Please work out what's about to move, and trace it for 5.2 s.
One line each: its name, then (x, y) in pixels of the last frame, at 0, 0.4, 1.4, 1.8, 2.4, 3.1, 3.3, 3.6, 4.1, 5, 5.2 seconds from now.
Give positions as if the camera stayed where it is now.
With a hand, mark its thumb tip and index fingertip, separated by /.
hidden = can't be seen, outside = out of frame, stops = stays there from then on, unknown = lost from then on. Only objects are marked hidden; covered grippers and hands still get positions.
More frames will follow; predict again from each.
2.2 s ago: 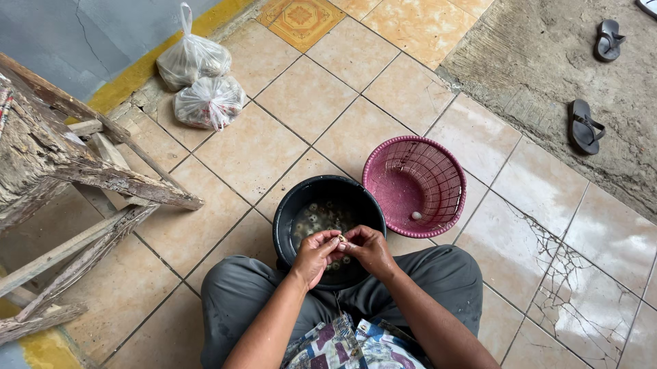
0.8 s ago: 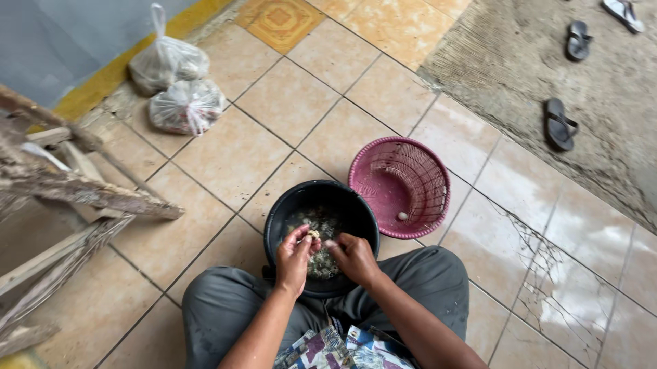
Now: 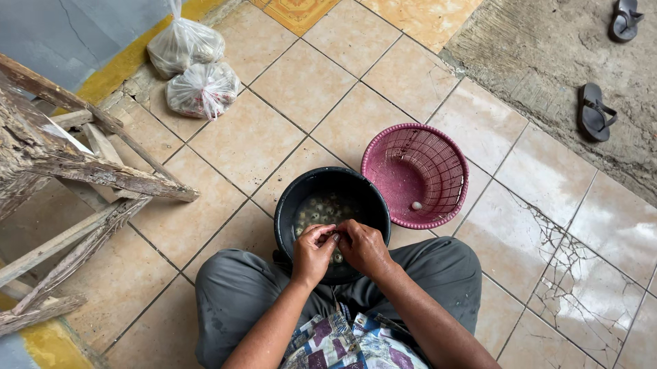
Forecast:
quail egg: (336, 237) (332, 237) hidden hidden (332, 236) (337, 242) (336, 235) (332, 224) (336, 232) stops
left hand: (337, 235)/(336, 227) (325, 236)/(332, 227) (330, 239)/(335, 233) (329, 239)/(334, 232) (332, 235)/(334, 224) (337, 240)/(338, 231) (335, 237)/(336, 228) (322, 227)/(326, 218) (336, 238)/(337, 222) stops
right hand: (340, 237)/(341, 229) (348, 233)/(345, 225) (337, 244)/(336, 238) (335, 241)/(338, 235) (341, 233)/(338, 225) (343, 233)/(340, 223) (344, 230)/(344, 221) (347, 220)/(347, 213) (340, 231)/(335, 225) (350, 227)/(346, 220) (344, 228)/(339, 221)

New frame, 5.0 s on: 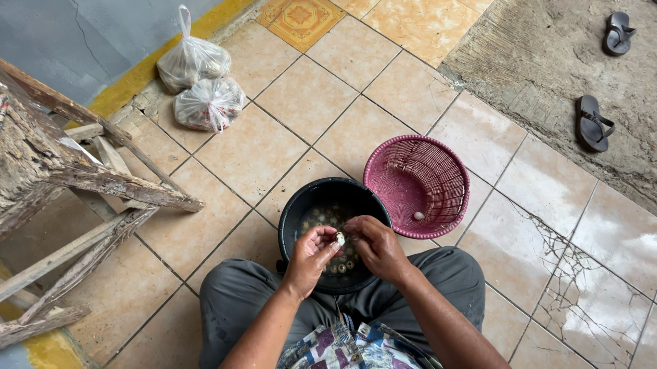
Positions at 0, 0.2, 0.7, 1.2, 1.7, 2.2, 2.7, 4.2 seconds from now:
left hand: (338, 243)/(339, 231) (340, 243)/(340, 230) (342, 243)/(342, 229) (327, 236)/(330, 222) (333, 230)/(334, 225) (329, 231)/(329, 224) (327, 233)/(330, 223) (342, 249)/(340, 229)

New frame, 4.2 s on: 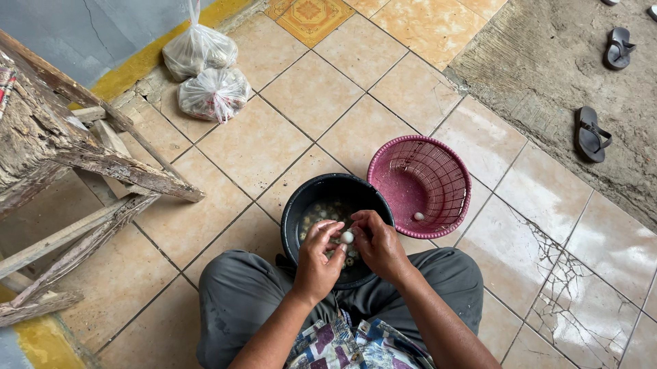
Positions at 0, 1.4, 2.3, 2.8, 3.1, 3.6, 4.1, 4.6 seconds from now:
quail egg: (347, 237) (349, 231) (345, 236) (369, 229) (407, 206) (420, 186) stops
left hand: (344, 245)/(342, 224) (343, 234)/(346, 227) (342, 247)/(342, 233) (348, 239)/(346, 215) (324, 240)/(321, 231) (313, 242)/(314, 232) (329, 217)/(328, 207) (329, 233)/(332, 227)
right hand: (357, 231)/(355, 219) (354, 229)/(352, 221) (349, 239)/(346, 233) (364, 219)/(357, 219) (410, 204)/(417, 200) (333, 252)/(333, 245) (340, 255)/(334, 250) (340, 233)/(334, 228)

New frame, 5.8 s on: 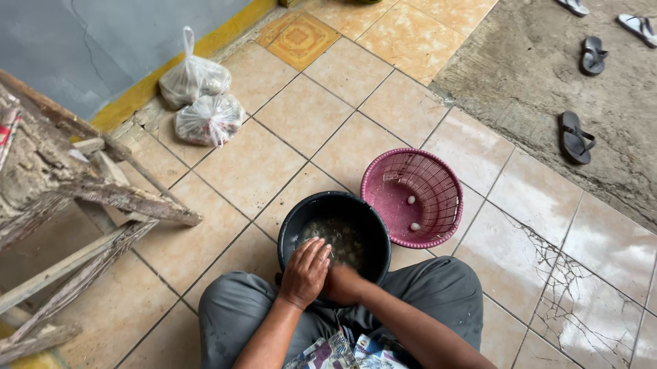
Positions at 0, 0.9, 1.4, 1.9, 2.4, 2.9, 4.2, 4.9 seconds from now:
left hand: (327, 260)/(327, 246) (301, 242)/(300, 234) (340, 249)/(339, 236) (340, 254)/(340, 241) (340, 251)/(341, 236) (342, 256)/(339, 240) (339, 254)/(340, 237) (339, 257)/(342, 242)
right hand: (316, 289)/(321, 283) (303, 287)/(300, 282) (346, 250)/(344, 243) (347, 252)/(348, 242) (355, 241)/(353, 239) (349, 254)/(344, 241) (348, 251)/(346, 241) (353, 252)/(355, 246)

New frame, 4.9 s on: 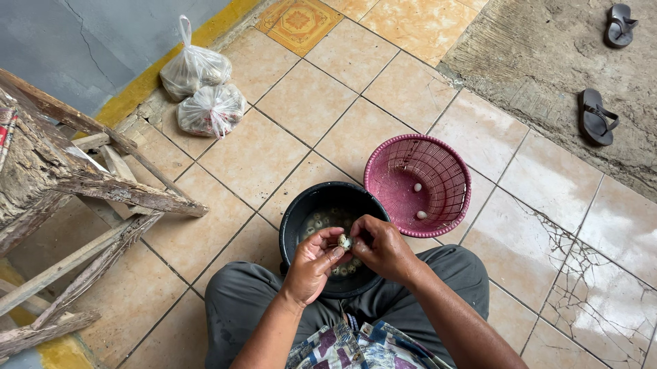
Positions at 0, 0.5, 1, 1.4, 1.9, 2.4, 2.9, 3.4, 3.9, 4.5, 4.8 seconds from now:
quail egg: (343, 241) (338, 233) (343, 241) (345, 244) (342, 242) (336, 238) (331, 235) (339, 238) (345, 246) (344, 250) (341, 244)
left hand: (340, 248)/(344, 232) (338, 241)/(337, 225) (344, 248)/(343, 238) (346, 253)/(345, 243) (341, 253)/(342, 242) (344, 255)/(349, 244) (323, 240)/(325, 226) (339, 247)/(337, 231) (348, 255)/(346, 238) (346, 260)/(346, 243) (340, 253)/(337, 238)
right hand: (354, 243)/(356, 236) (343, 237)/(340, 232) (350, 244)/(347, 229) (350, 244)/(349, 231) (350, 247)/(346, 236) (352, 246)/(351, 236) (351, 230)/(351, 224) (348, 241)/(341, 230) (352, 240)/(349, 231) (354, 238)/(351, 230) (365, 235)/(351, 226)

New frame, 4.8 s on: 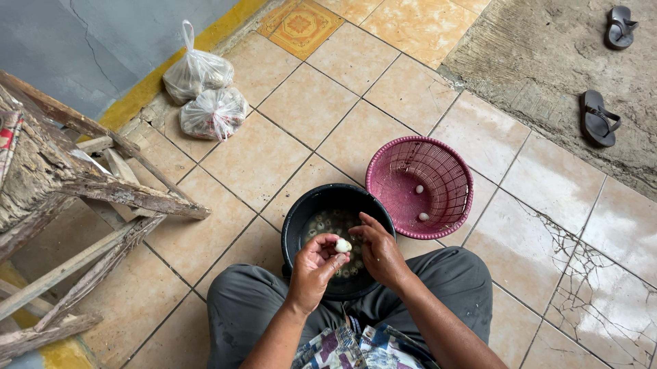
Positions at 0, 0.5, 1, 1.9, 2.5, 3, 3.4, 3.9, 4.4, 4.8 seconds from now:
left hand: (342, 255)/(339, 240) (347, 255)/(342, 243) (343, 252)/(340, 240) (347, 257)/(344, 248) (350, 261)/(344, 252) (341, 250)/(341, 236) (348, 259)/(349, 235) (353, 260)/(351, 237) (330, 244)/(335, 234) (332, 246)/(331, 240)
right hand: (367, 237)/(353, 228) (351, 242)/(347, 234) (357, 233)/(355, 229) (356, 239)/(350, 238) (358, 240)/(353, 241) (355, 246)/(353, 242) (348, 254)/(347, 246) (356, 242)/(354, 243) (362, 231)/(359, 232) (346, 255)/(341, 239)

